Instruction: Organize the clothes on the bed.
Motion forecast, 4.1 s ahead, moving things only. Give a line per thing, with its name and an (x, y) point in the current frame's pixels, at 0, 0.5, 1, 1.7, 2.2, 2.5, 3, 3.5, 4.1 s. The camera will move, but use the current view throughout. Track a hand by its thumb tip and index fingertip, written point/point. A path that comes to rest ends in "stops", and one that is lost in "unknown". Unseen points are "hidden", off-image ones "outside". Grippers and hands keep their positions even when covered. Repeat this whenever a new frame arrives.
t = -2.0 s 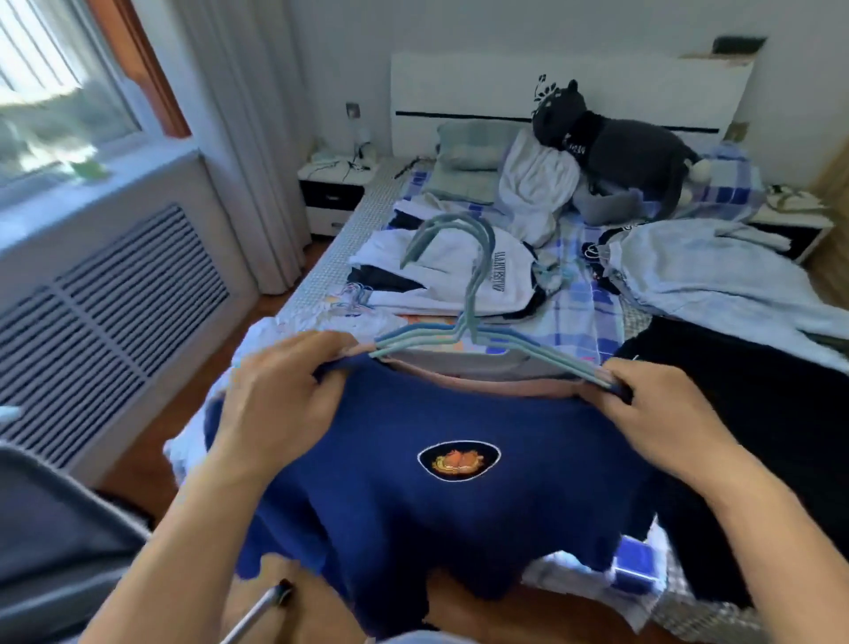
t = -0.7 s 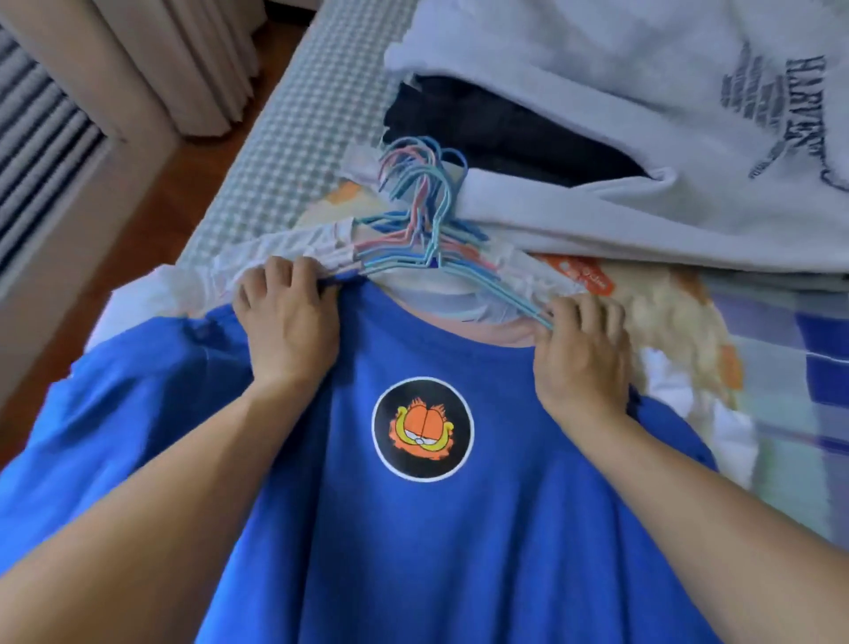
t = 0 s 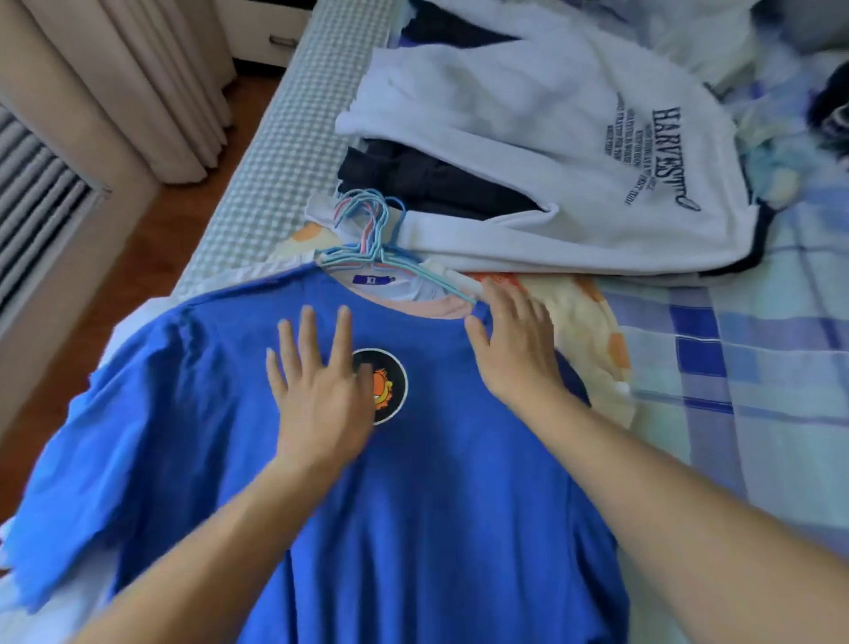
left hand: (359, 367)/(336, 313) outside/(798, 594) outside/(840, 583) outside unknown
right hand: (471, 316)/(486, 288) outside outside outside unknown

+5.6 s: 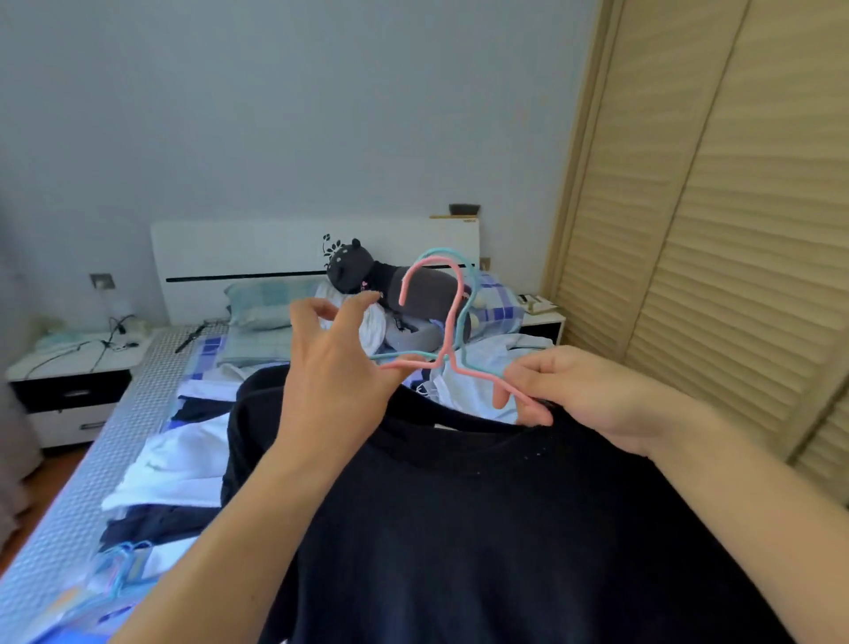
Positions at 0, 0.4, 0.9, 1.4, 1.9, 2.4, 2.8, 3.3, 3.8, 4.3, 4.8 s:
black T-shirt on light pink hanger: (491, 544) (478, 563) outside outside outside (448, 596) (488, 590) (457, 516) (447, 538) (457, 564) (419, 520)
black T-shirt on pale teal hanger: (424, 412) (433, 477) outside outside outside outside (453, 558) (435, 461) hidden hidden hidden
black T-shirt with teal tag on blue hanger: hidden hidden (651, 574) (651, 574) (625, 547) (687, 535) (698, 407) (578, 436) (488, 434) (492, 477) (574, 406)
left hand: (428, 362)/(383, 297) (438, 391)/(390, 421) (458, 628)/outside (447, 591)/(482, 628) (447, 594)/(484, 626) (498, 533)/(523, 565) (470, 438)/(487, 477) (451, 332)/(474, 338) (445, 394)/(458, 390) (483, 431)/(475, 369) (433, 378)/(446, 375)
right hand: (501, 373)/(507, 413) (452, 419)/(475, 444) outside (567, 604)/(564, 602) (561, 596)/(559, 589) (689, 521)/(674, 512) (833, 342)/(804, 329) (711, 245)/(678, 235) (556, 268)/(532, 253) (469, 331)/(464, 331) (525, 204)/(518, 230)

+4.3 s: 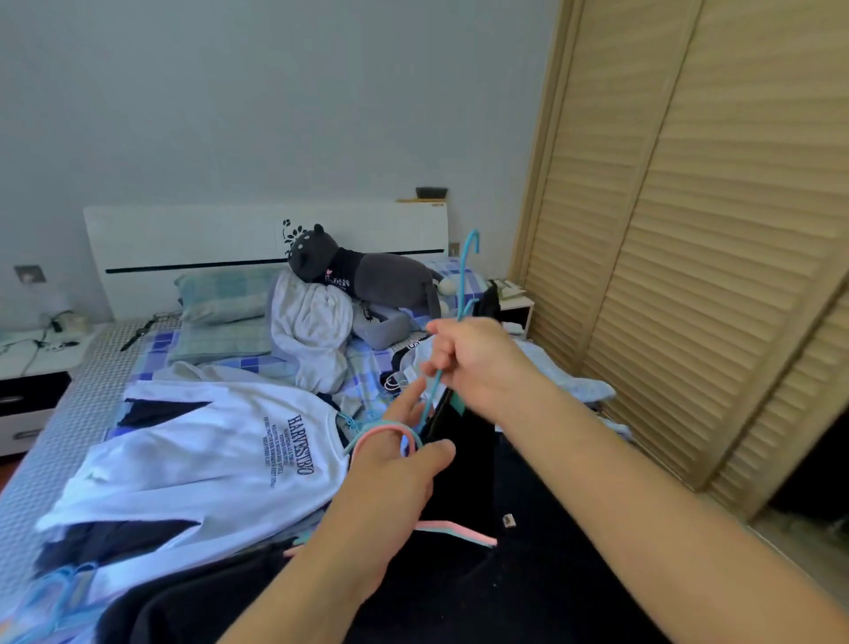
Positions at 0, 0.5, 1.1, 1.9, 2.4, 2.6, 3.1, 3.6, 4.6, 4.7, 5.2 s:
black T-shirt on light pink hanger: (424, 604) (378, 563) (346, 552) outside outside outside outside outside outside outside outside
black T-shirt with teal tag on blue hanger: (464, 478) (546, 400) (374, 487) (437, 619) (435, 628) (419, 598) (436, 623) (444, 633) hidden hidden hidden
black T-shirt with red-white label on teal hanger: (557, 558) (557, 558) (557, 558) (557, 558) (557, 558) (557, 558) (557, 558) (577, 443) (648, 456) (632, 507) (528, 642)
left hand: (452, 447)/(442, 376) (393, 391)/(408, 388) (380, 345)/(351, 282) (406, 613)/outside (418, 566)/(433, 604) (411, 570)/(424, 618) (415, 579)/(434, 620) (417, 578)/(435, 618) (423, 445)/(398, 383) (436, 459)/(389, 376) (395, 500)/(398, 495)
right hand: (435, 330)/(429, 330) (494, 187)/(487, 217) (344, 421)/(338, 455) outside (521, 580)/(530, 572) outside (502, 562)/(505, 556) (530, 571)/(525, 561) (794, 290)/(779, 265) (719, 334)/(699, 315) (555, 434)/(585, 377)

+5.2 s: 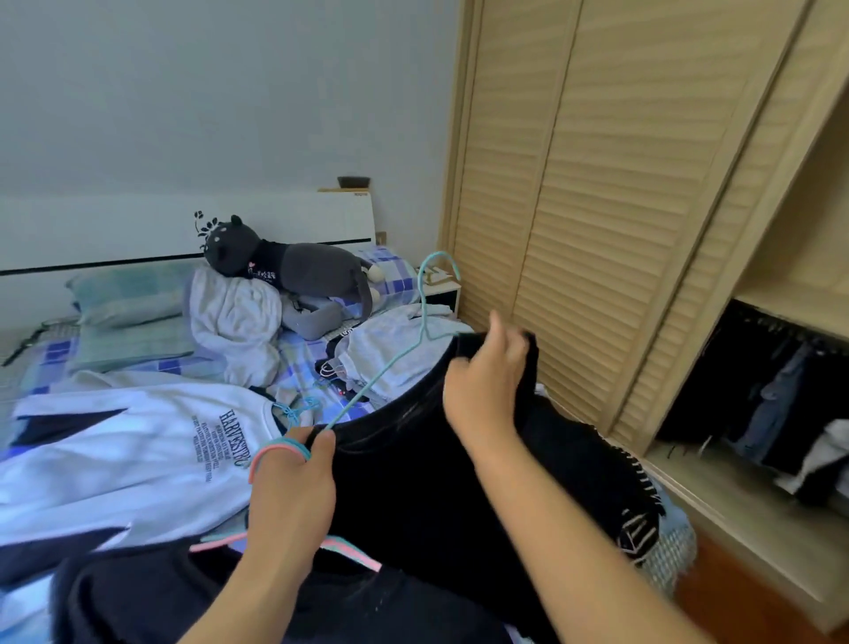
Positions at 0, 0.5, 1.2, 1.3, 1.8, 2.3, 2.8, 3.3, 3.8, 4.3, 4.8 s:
black T-shirt on light pink hanger: (345, 611) outside (304, 579) (314, 581) (340, 636) outside (394, 611) (402, 585) (397, 601) (303, 577) (369, 541)
black T-shirt with red-white label on teal hanger: (431, 491) (468, 502) (489, 424) (489, 451) (304, 543) (393, 574) (399, 578) (413, 535) (403, 542) (428, 583) hidden
black Chilaxy T-shirt on pink hanger: (584, 478) (584, 478) (584, 478) (584, 478) (584, 478) (584, 478) (584, 478) (497, 408) (505, 413) (588, 419) (536, 389)
left hand: (328, 429)/(331, 429) (331, 475)/(340, 447) (286, 255)/(325, 259) (292, 241)/(331, 238) (273, 355)/(281, 314) (346, 595)/(364, 614) (365, 525)/(376, 541) (359, 517)/(373, 530) (353, 524)/(370, 537) (378, 505)/(387, 516) (391, 384)/(403, 396)
right hand: (461, 366)/(482, 318) (451, 324)/(439, 316) (432, 256)/(422, 287) (387, 323)/(385, 355) (305, 475)/(274, 521) (436, 632)/outside (447, 540)/(454, 532) (443, 516)/(433, 511) (461, 458)/(462, 467) (588, 343)/(578, 350) (570, 163)/(569, 190)

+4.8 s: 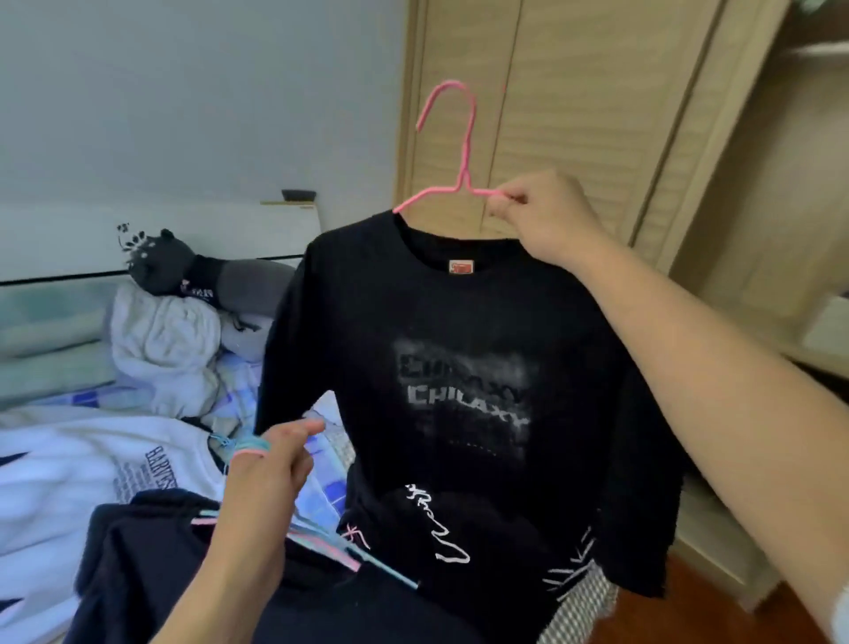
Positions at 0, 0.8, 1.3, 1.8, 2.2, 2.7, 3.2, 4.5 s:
black T-shirt on light pink hanger: (292, 604) (454, 592) outside hidden hidden hidden outside outside
black Chilaxy T-shirt on pink hanger: (478, 412) (346, 398) hidden hidden hidden hidden hidden hidden
left hand: (319, 427)/(333, 438) (367, 79)/(370, 78) outside/(297, 24) unknown
right hand: (493, 200)/(494, 223) (438, 337)/(397, 417) (431, 255)/(390, 232) unknown

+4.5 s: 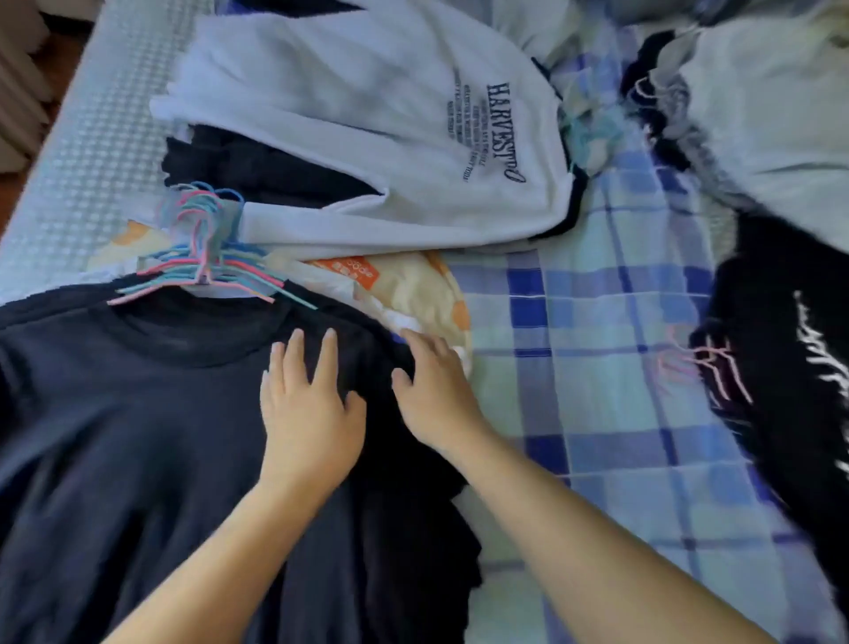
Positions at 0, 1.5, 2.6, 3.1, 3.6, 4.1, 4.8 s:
black button shirt with white script: (796, 372) outside outside hidden hidden outside outside
left hand: (350, 398)/(326, 333) (616, 490)/(598, 444) (612, 496)/(597, 453) outside unknown
right hand: (397, 367)/(403, 324) outside outside unknown

